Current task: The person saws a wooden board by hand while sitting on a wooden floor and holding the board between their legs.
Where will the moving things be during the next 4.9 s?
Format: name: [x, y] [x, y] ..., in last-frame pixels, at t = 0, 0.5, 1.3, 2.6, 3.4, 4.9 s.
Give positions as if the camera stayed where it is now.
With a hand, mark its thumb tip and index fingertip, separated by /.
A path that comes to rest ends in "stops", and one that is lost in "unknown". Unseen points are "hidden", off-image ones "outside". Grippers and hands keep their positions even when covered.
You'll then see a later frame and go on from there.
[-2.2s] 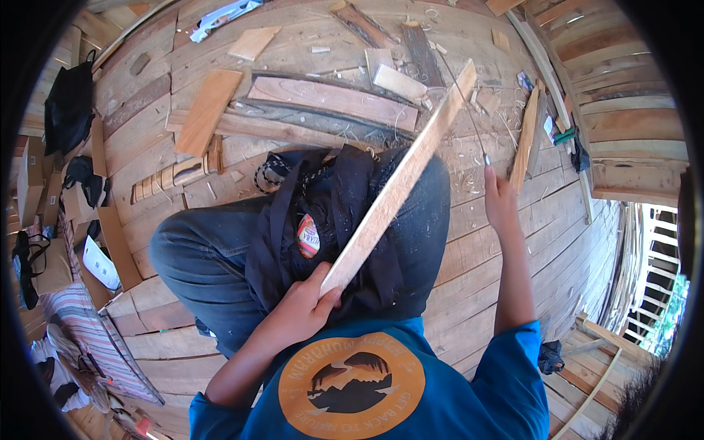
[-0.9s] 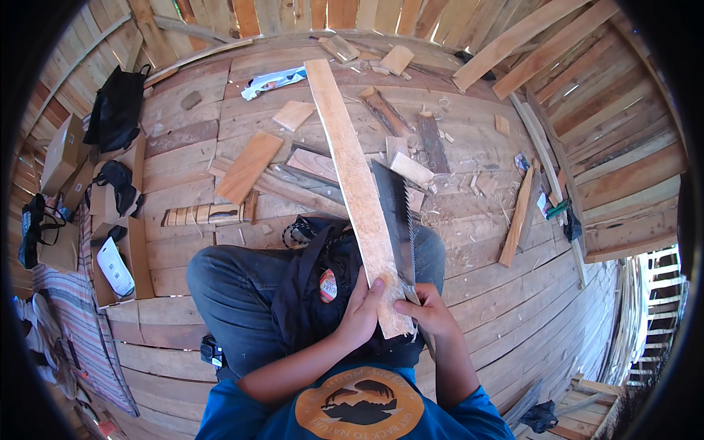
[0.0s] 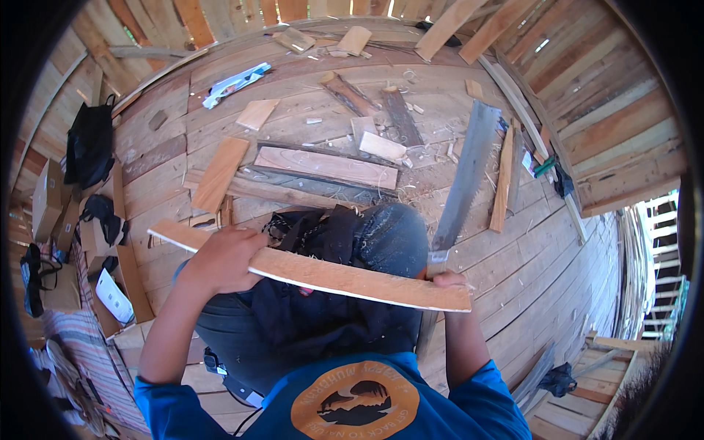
long thin light wooden board: [313, 275] [349, 219] [368, 266] [373, 265] [379, 268] [379, 268]
hand saw with long wooden handle: [445, 234] [490, 205] [416, 233] [422, 211] [387, 260] [389, 268]
left hand: [254, 275]/[258, 251] [295, 284]/[268, 275] [340, 315]/[328, 313] [347, 316]/[331, 314] [352, 322]/[330, 313] [343, 325]/[330, 308]
right hand: [437, 271]/[418, 280] [489, 229]/[466, 245] [425, 259]/[443, 266] [438, 230]/[454, 239] [407, 278]/[426, 278] [412, 276]/[434, 276]

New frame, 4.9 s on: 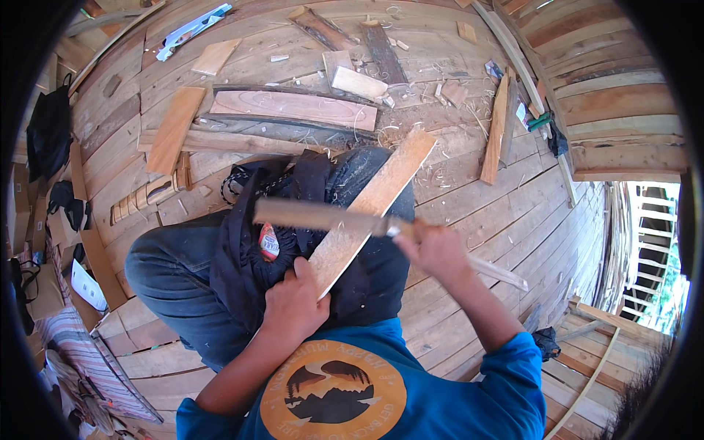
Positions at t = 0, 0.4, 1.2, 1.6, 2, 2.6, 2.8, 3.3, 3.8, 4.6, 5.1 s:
long thin light wooden board: [359, 225] [358, 222] [357, 221] [357, 218] [356, 218] [355, 223] [356, 221] [347, 215] [347, 215] [353, 217] [354, 219]
hand saw with long wooden handle: [371, 224] [398, 195] [406, 182] [409, 167] [398, 185] [452, 186] [434, 180] [430, 181] [334, 234] [349, 221] [386, 181]
left hand: [319, 293]/[302, 275] [320, 291]/[303, 271] [319, 293]/[302, 272] [318, 289]/[303, 270] [319, 291]/[303, 270] [326, 296]/[304, 277] [314, 294]/[300, 279] [301, 288]/[289, 276] [302, 284]/[289, 274] [310, 286]/[299, 280] [312, 288]/[303, 281]
right hand: [398, 236]/[424, 236] [412, 221]/[435, 222] [433, 190]/[450, 200] [424, 192]/[445, 196] [429, 184]/[447, 190] [445, 206]/[425, 221] [431, 201]/[418, 217] [432, 202]/[414, 219] [365, 243]/[390, 248] [369, 235]/[400, 238] [393, 203]/[419, 214]

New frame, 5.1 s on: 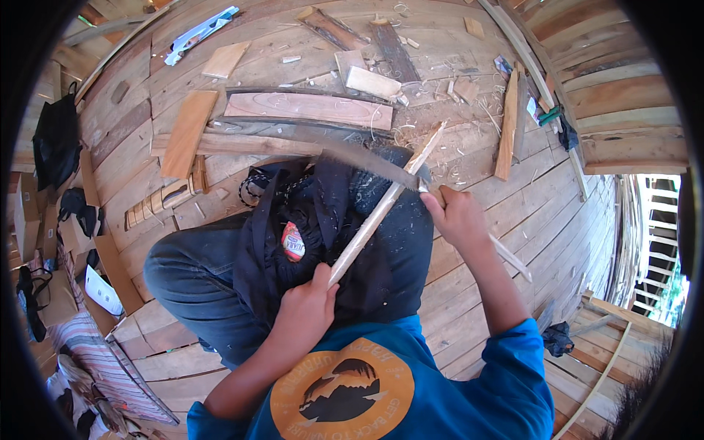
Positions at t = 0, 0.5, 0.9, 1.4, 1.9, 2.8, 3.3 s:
hand saw with long wooden handle: [405, 179] [374, 207] [417, 160] [382, 189] [435, 140] [456, 144] [465, 166]
right hand: [413, 201]/[437, 211] [410, 198]/[435, 209] [419, 194]/[445, 202] [413, 192]/[438, 197] [437, 169]/[459, 178] [462, 162]/[465, 186] [458, 190]/[443, 194]

